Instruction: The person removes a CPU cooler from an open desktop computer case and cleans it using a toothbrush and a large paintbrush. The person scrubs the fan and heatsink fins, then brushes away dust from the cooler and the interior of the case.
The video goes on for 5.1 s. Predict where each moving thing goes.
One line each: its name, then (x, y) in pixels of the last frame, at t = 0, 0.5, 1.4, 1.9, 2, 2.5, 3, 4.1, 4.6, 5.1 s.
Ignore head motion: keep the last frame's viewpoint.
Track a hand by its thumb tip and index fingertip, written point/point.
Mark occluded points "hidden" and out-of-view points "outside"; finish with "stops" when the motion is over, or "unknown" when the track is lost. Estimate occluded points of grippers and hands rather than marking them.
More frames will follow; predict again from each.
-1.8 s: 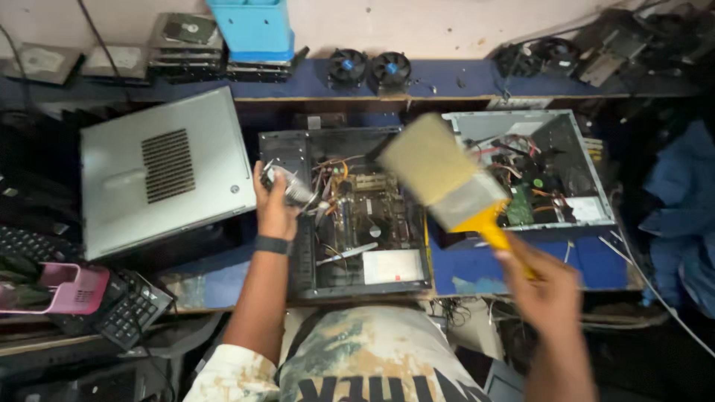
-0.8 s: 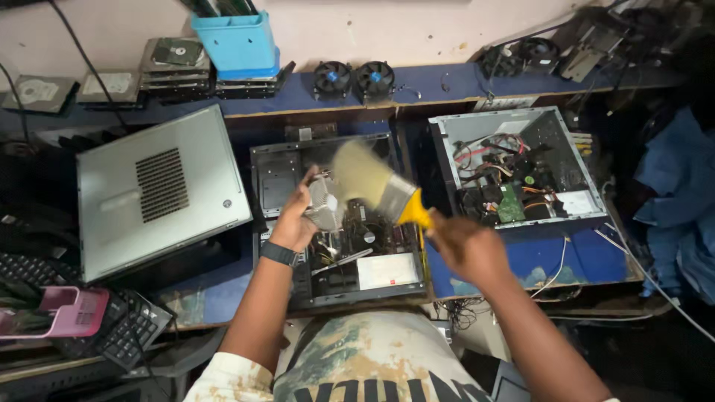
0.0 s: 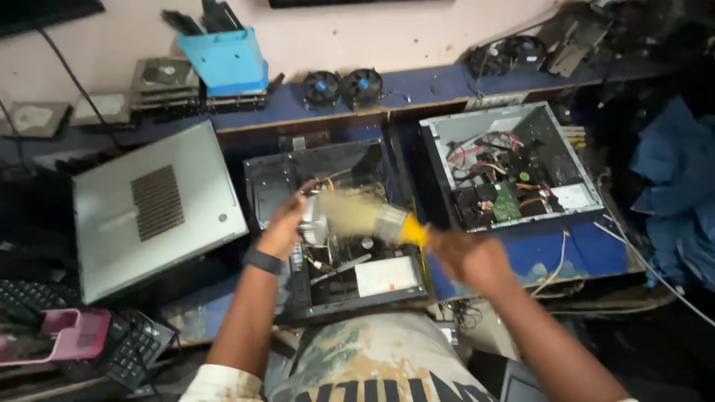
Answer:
CPU cooler with round aluminium heatsink: (314, 219) (312, 207) (304, 196) (302, 190) (301, 194) (301, 187) (303, 193) (290, 220) (291, 237) (272, 246)
large paintbrush with yellow handle: (388, 222) (401, 210) (374, 202) (340, 219) (366, 202) (341, 216) (392, 189) (388, 222) (404, 218) (359, 189)
left hand: (304, 196)/(316, 183) (289, 185)/(302, 169) (279, 180)/(291, 163) (282, 178)/(286, 157) (275, 179)/(282, 163) (284, 179)/(290, 164) (289, 180)/(296, 172) (236, 193)/(305, 186) (243, 218)/(302, 214) (224, 235)/(279, 224)
right hand: (439, 254)/(428, 244) (437, 254)/(441, 231) (408, 256)/(414, 235) (376, 273)/(372, 253) (392, 259)/(399, 235) (377, 272)/(376, 241) (407, 246)/(417, 222) (446, 290)/(456, 269) (448, 286)/(465, 268) (437, 271)/(445, 260)

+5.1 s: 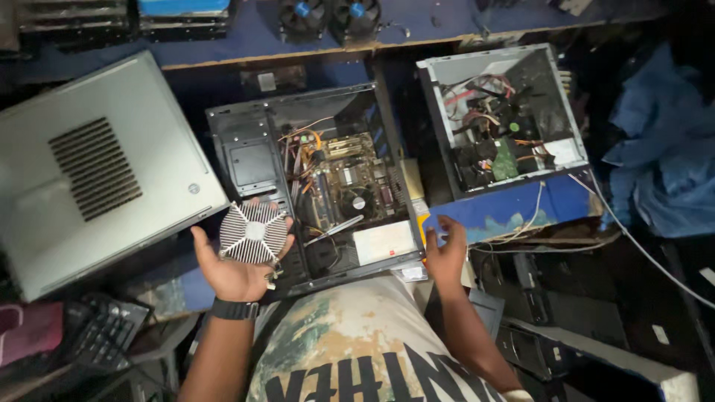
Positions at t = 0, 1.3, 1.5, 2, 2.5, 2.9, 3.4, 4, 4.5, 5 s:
CPU cooler with round aluminium heatsink: (254, 231) (275, 239) (276, 239) (294, 253) (311, 264) (316, 274) (314, 258) (318, 238) (326, 229) (307, 223)
white and blue toothbrush: (335, 230) (332, 210) (367, 179) (416, 218) (416, 246) (399, 256) (395, 243) (408, 207) (388, 222) (412, 213)
left hand: (189, 229)/(256, 201) (227, 253)/(260, 200) (224, 264)/(275, 182) (205, 229)/(346, 193) (237, 279)/(348, 217) (276, 327)/(345, 231) (308, 312)/(344, 208) (317, 287)/(330, 195) (343, 267)/(333, 192) (330, 256)/(302, 187)
right hand: (431, 231)/(440, 219) (352, 209)/(336, 206) (389, 189)/(386, 177) (429, 224)/(427, 204) (421, 251)/(413, 233) (413, 258)/(405, 239) (413, 254)/(403, 235) (419, 229)/(414, 226) (404, 242)/(403, 219) (427, 236)/(421, 210)

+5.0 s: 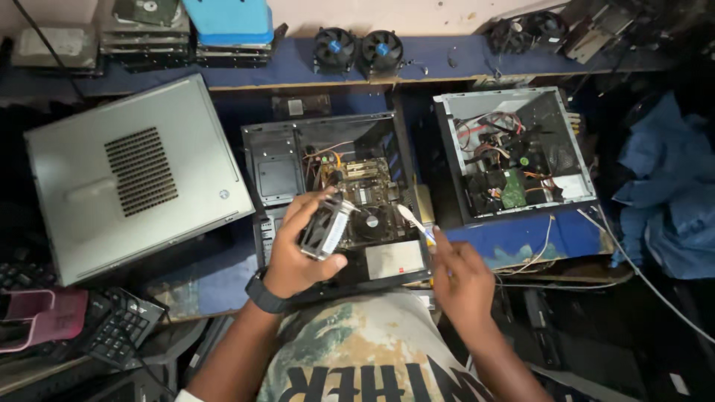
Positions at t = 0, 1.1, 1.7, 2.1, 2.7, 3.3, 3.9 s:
CPU cooler with round aluminium heatsink: (326, 227) (361, 229) (384, 251) (384, 249) (388, 261) (385, 255) (380, 256)
white and blue toothbrush: (421, 228) (413, 242) (451, 272) (449, 254) (430, 259) (445, 239) (448, 233)
left hand: (344, 258)/(324, 194) (386, 263)/(350, 202) (404, 270)/(378, 204) (415, 279)/(388, 227) (410, 289)/(393, 238) (404, 283)/(387, 239) (401, 282)/(379, 235)
right hand: (434, 252)/(430, 226) (423, 264)/(419, 246) (466, 275)/(462, 260) (464, 263)/(461, 247) (448, 266)/(445, 257) (460, 246)/(459, 234) (461, 241)/(461, 234)

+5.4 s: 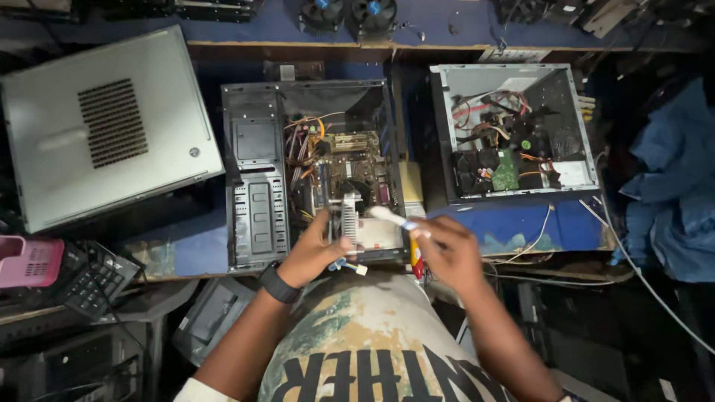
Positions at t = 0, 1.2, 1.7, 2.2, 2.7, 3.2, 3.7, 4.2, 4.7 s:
CPU cooler with round aluminium heatsink: (344, 222) (315, 189) (286, 185) (295, 193) (271, 171) (271, 168) (281, 175) stops
white and blue toothbrush: (402, 221) (379, 203) (367, 204) (328, 209) (303, 235) (307, 206) (301, 193) (316, 196) (306, 197)
left hand: (351, 239)/(343, 209) (315, 201)/(316, 166) (257, 189)/(310, 171) (266, 190)/(320, 183) (231, 163)/(291, 152) (232, 159)/(287, 152) (262, 169)/(296, 167) (268, 169)/(305, 171) (262, 170)/(297, 170)
right hand: (418, 234)/(413, 220) (391, 209)/(390, 195) (380, 210)/(377, 192) (336, 214)/(331, 199) (320, 245)/(315, 229) (317, 218)/(315, 198) (314, 206)/(311, 185) (332, 206)/(325, 189) (323, 211)/(315, 191)

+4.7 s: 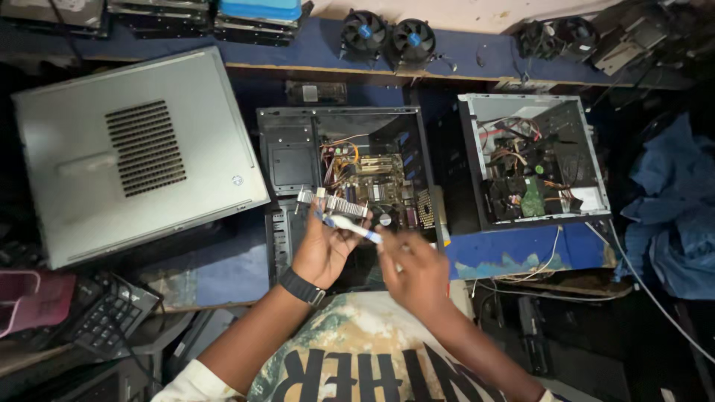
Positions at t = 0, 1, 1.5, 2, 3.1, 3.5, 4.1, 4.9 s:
CPU cooler with round aluminium heatsink: (333, 208) (333, 215) (323, 220) (330, 224) (336, 223) (342, 231) (363, 229) (363, 225)
large paintbrush with yellow handle: (442, 228) (442, 228) (442, 228) (442, 228) (447, 240) (455, 259) (565, 273) (530, 275)
white and blue toothbrush: (365, 232) (406, 239) (481, 228) (506, 279) (491, 248) stops
left hand: (314, 201)/(346, 200) (306, 202)/(347, 206) (288, 206)/(339, 209) (298, 206)/(348, 214) (317, 221)/(339, 203) (321, 228)/(348, 216) (344, 227)/(364, 209) (354, 227)/(372, 215)
right hand: (385, 248)/(380, 229) (410, 250)/(406, 232) (476, 247)/(476, 243) (484, 291)/(488, 291) (445, 258)/(442, 267) (460, 289)/(456, 282) (575, 335)/(569, 299) (502, 297)/(498, 268)

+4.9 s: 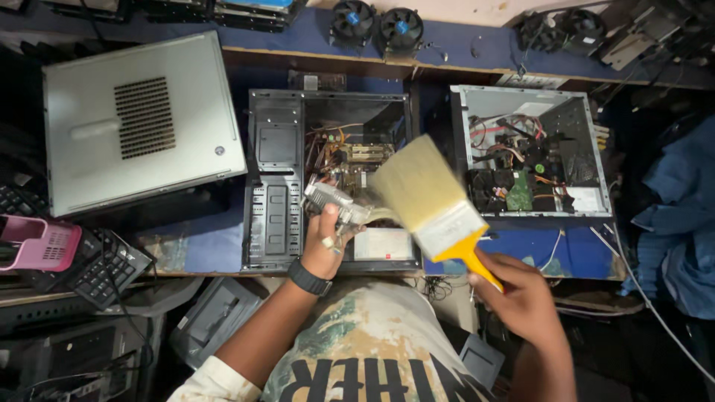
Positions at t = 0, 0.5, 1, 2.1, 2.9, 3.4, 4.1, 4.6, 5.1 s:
CPU cooler with round aluminium heatsink: (337, 205) (321, 201) (326, 208) (310, 202) (310, 203) (323, 210) (330, 204) (349, 218) (347, 217)
large paintbrush with yellow handle: (445, 227) (416, 246) (407, 248) (419, 247) (423, 256) (457, 253) (458, 262) (522, 263) (491, 278)
left hand: (326, 205)/(349, 198) (320, 200)/(345, 195) (340, 210)/(334, 193) (320, 198)/(335, 211) (315, 207)/(333, 200) (301, 199)/(334, 198) (342, 211)/(326, 184) (331, 208)/(358, 206) (335, 203)/(360, 209)
right hand: (472, 284)/(470, 255) (454, 296)/(451, 264) (441, 295)/(437, 263) (450, 291)/(448, 260) (457, 297)/(449, 271) (478, 304)/(468, 272) (459, 311)/(454, 280) (508, 306)/(496, 286) (481, 323)/(472, 294)

